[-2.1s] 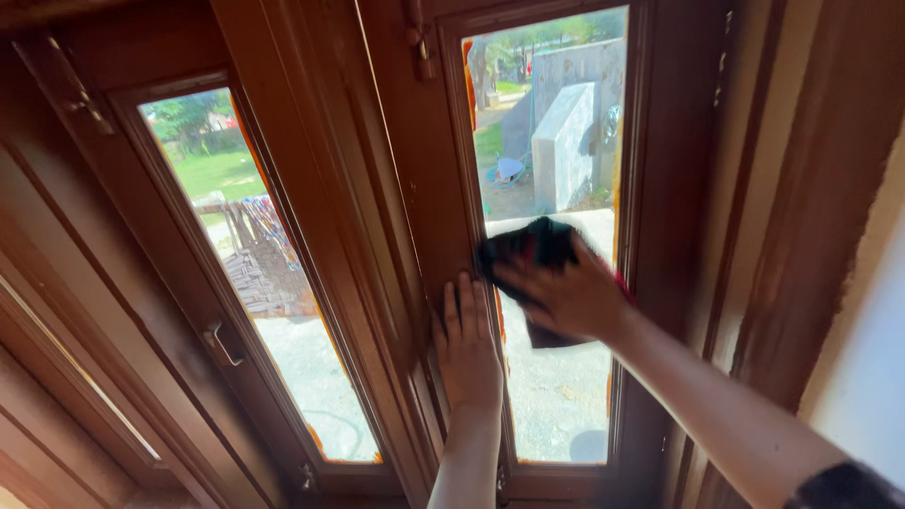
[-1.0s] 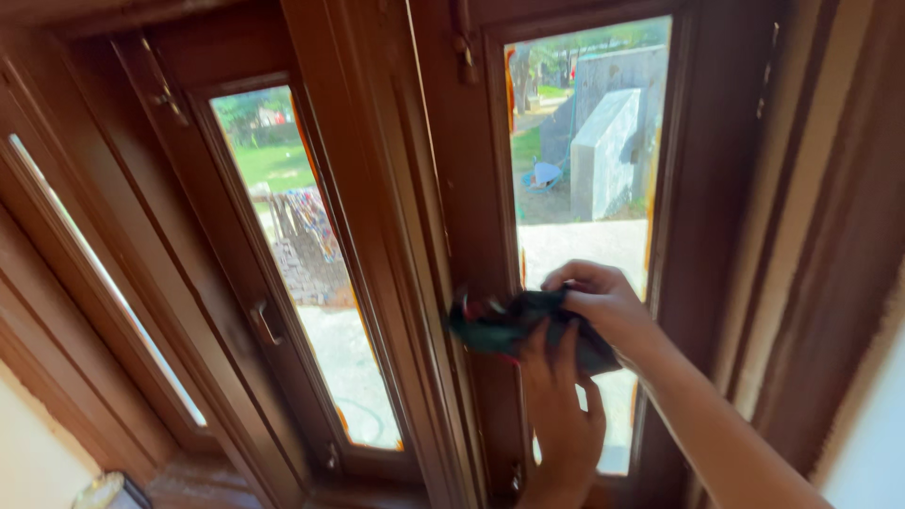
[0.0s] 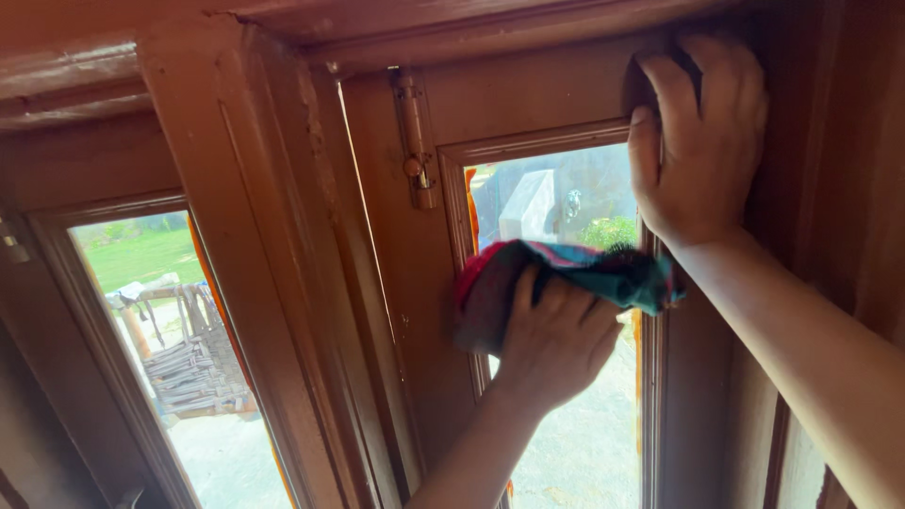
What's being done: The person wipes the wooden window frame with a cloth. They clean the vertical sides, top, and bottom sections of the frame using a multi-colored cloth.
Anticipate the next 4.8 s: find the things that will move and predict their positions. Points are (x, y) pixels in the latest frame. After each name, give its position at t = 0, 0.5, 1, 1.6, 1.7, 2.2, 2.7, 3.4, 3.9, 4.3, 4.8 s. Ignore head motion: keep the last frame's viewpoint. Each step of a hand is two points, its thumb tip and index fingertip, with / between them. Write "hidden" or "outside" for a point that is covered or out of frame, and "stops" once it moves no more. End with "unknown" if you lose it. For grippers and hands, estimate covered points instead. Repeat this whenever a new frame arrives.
green and red cloth: (552, 283) (566, 240) (491, 164) (616, 382) (543, 297) (573, 215) (487, 136) (528, 261) (507, 157) (583, 283) (568, 143)
left hand: (616, 322)/(602, 300) (663, 314)/(636, 232) (578, 248)/(554, 160) (599, 432)/(632, 374) (572, 362)/(597, 296) (667, 298)/(646, 212) (585, 204)/(563, 113) (587, 322)/(591, 247) (628, 195)/(600, 117) (635, 369)/(662, 305) (628, 170)/(617, 98)
right hand: (644, 116)/(654, 70) (625, 133)/(654, 59) (631, 139)/(644, 73) (639, 126)/(642, 71) (643, 125)/(643, 72) (636, 130)/(647, 67) (641, 124)/(652, 68) (632, 132)/(649, 86) (632, 144)/(670, 71) (620, 148)/(674, 66) (624, 151)/(670, 73)

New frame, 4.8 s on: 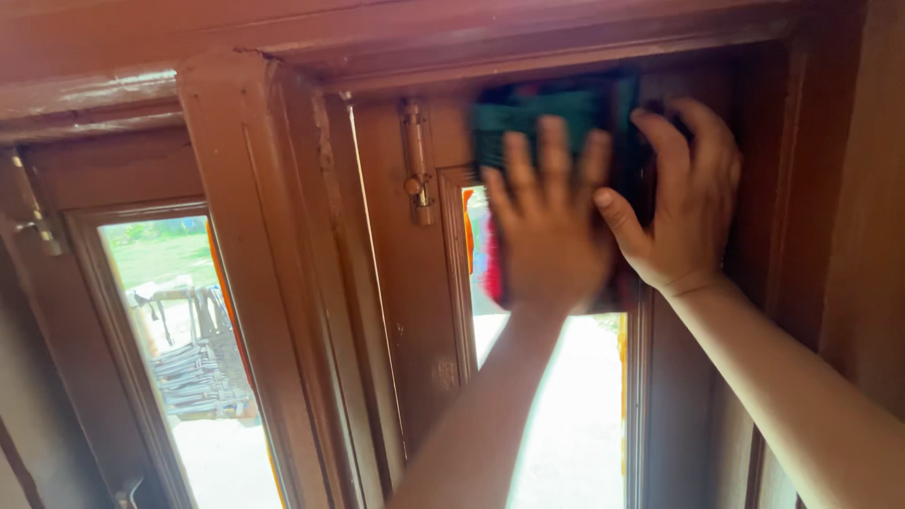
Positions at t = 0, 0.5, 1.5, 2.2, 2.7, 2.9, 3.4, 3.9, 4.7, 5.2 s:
green and red cloth: (554, 177) (559, 318) (540, 377) (577, 208) (520, 315) (521, 248) (592, 356) (525, 225) (513, 257) (593, 318)
left hand: (609, 205)/(600, 139) (585, 374)/(610, 317) (547, 425)/(571, 369) (636, 242)/(629, 176) (566, 365)/(561, 298) (584, 282)/(555, 214) (628, 399)/(644, 346) (573, 276)/(574, 203) (567, 297)/(566, 229) (656, 388)/(651, 321)
right hand: (602, 189)/(647, 120) (612, 174)/(638, 129) (606, 184)/(629, 142) (618, 192)/(645, 142) (614, 185)/(636, 147) (625, 182)/(639, 146) (612, 193)/(634, 152) (624, 188)/(634, 155) (606, 196)/(641, 155) (607, 218)/(646, 145)

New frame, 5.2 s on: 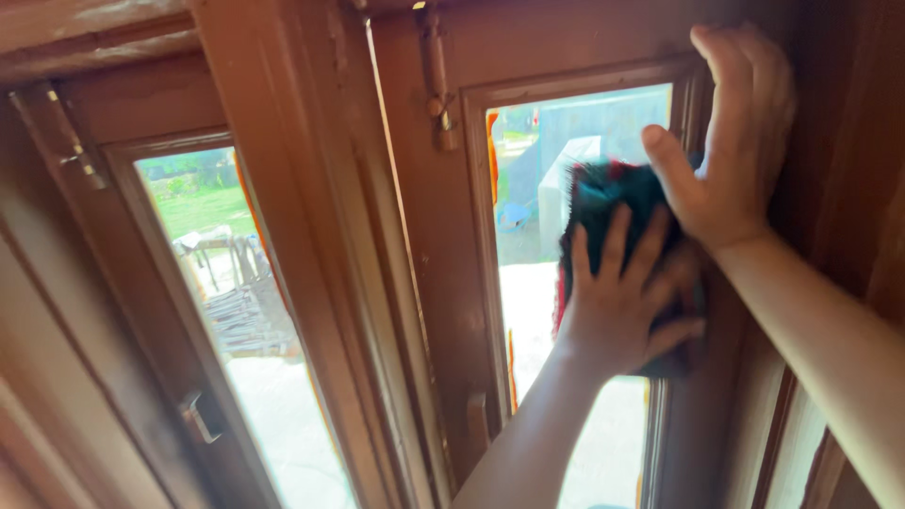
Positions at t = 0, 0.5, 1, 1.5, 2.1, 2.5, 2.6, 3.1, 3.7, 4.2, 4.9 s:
green and red cloth: (625, 254) (560, 108) (596, 309) (530, 118) (596, 286) (569, 225) (563, 163) (550, 354) (540, 203) (566, 448) (555, 366)
left hand: (691, 328)/(691, 257) (637, 174)/(639, 82) (612, 367)/(645, 312) (622, 152)/(597, 75) (629, 347)/(630, 284) (533, 385)/(512, 323) (508, 392)/(484, 336) (488, 412)/(469, 353) (477, 418)/(474, 349) (473, 414)/(472, 348) (470, 399)/(475, 355)
right hand: (648, 131)/(702, 41) (651, 133)/(696, 65) (638, 143)/(673, 84) (630, 149)/(660, 93) (595, 315)/(610, 263) (529, 249)/(539, 190) (516, 192)/(526, 131) (528, 384)/(507, 348) (516, 244)/(504, 193) (557, 463)/(532, 428) (528, 376)/(518, 339)

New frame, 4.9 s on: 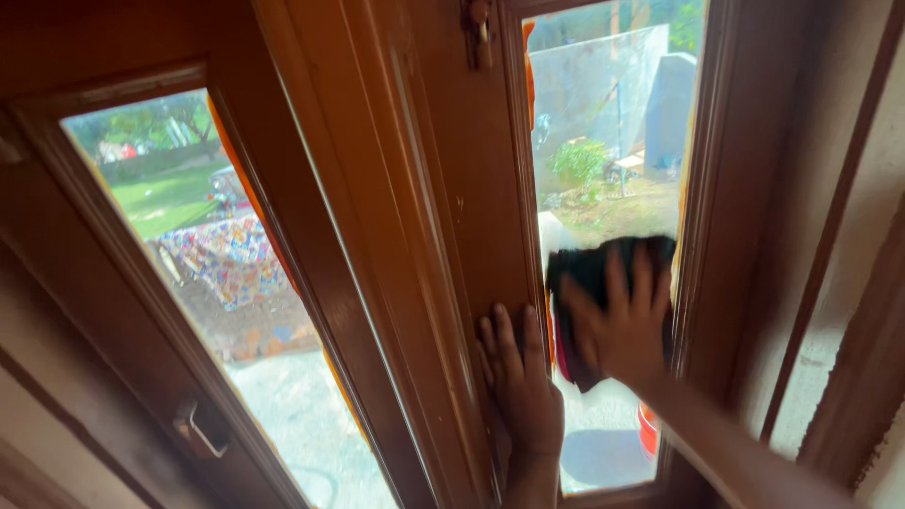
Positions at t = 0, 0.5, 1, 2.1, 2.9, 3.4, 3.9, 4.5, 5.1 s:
green and red cloth: (608, 304) (589, 247) (619, 332) outside outside (565, 214) outside (538, 250) (566, 288)
left hand: (527, 354)/(530, 306) (530, 357)/(532, 309) (555, 362)/(542, 311) (484, 112)/(466, 9) (494, 53)/outside (466, 68)/(447, 45) (458, 89)/(447, 64) (454, 82)/(445, 58) (487, 81)/outside
right hand: (578, 320)/(566, 283) (550, 271)/(546, 220) (580, 361)/(567, 314) outside outside (542, 276)/(499, 234) (588, 58)/outside (534, 275)/(511, 260) (556, 315)/(522, 290)

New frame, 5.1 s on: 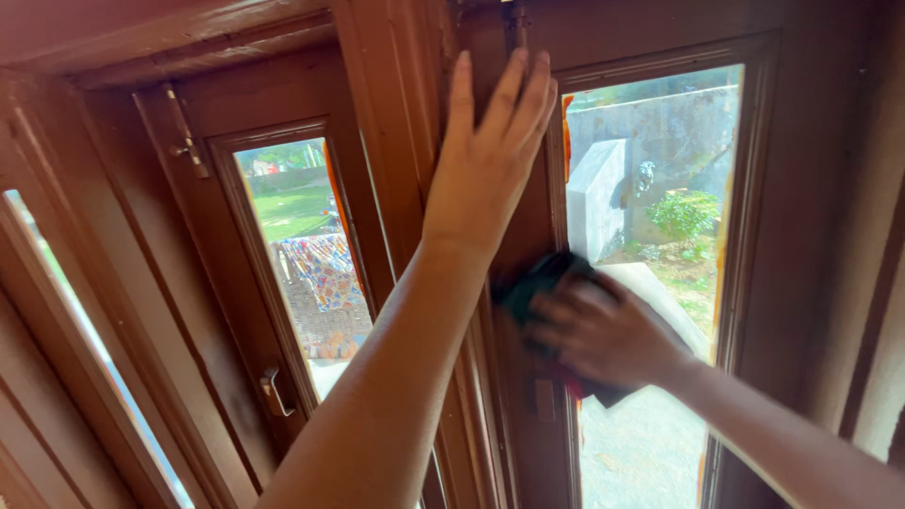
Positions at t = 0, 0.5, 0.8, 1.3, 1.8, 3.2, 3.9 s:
green and red cloth: (580, 322) (615, 251) (649, 391) (607, 218) (772, 110) (643, 241) (620, 352)
left hand: (504, 150)/(550, 75) (511, 156)/(532, 74) (509, 142)/(517, 89) (519, 95)/(519, 87) (510, 103)/(524, 104) (524, 210)/(528, 140) (566, 375)/(552, 309)
right hand: (569, 346)/(539, 317) (579, 280)/(576, 230) (631, 411)/(600, 369) (572, 250)/(570, 196) (693, 166)/(713, 100) (615, 275)/(597, 223) (592, 380)/(578, 340)

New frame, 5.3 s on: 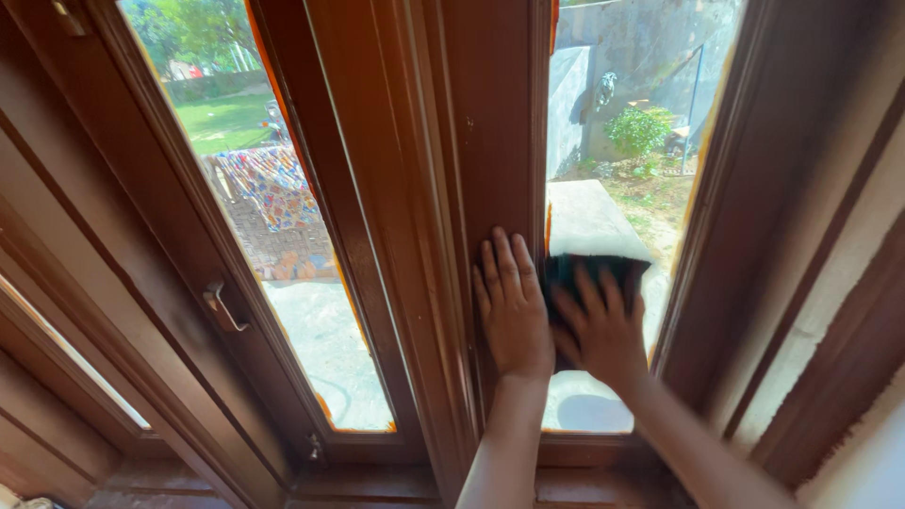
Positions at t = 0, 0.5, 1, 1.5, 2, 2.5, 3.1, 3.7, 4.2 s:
green and red cloth: (591, 304) (634, 251) (693, 157) (627, 253) (789, 26) (623, 65) (568, 348) (561, 340) (619, 422)
left hand: (528, 285)/(512, 231) (518, 287)/(513, 233) (520, 290)/(517, 235) (528, 293)/(525, 238) (517, 145)/(532, 48) (509, 178)/(518, 93) (513, 384)/(514, 333) (519, 450)/(518, 402) (534, 467)/(522, 407)
right hand: (554, 332)/(559, 290) (592, 278)/(602, 234) (649, 197)/(661, 139) (599, 286)/(587, 246) (708, 81)/outside (553, 134)/(559, 63) (543, 372)/(543, 334) (536, 361)/(537, 332) (596, 452)/(601, 410)

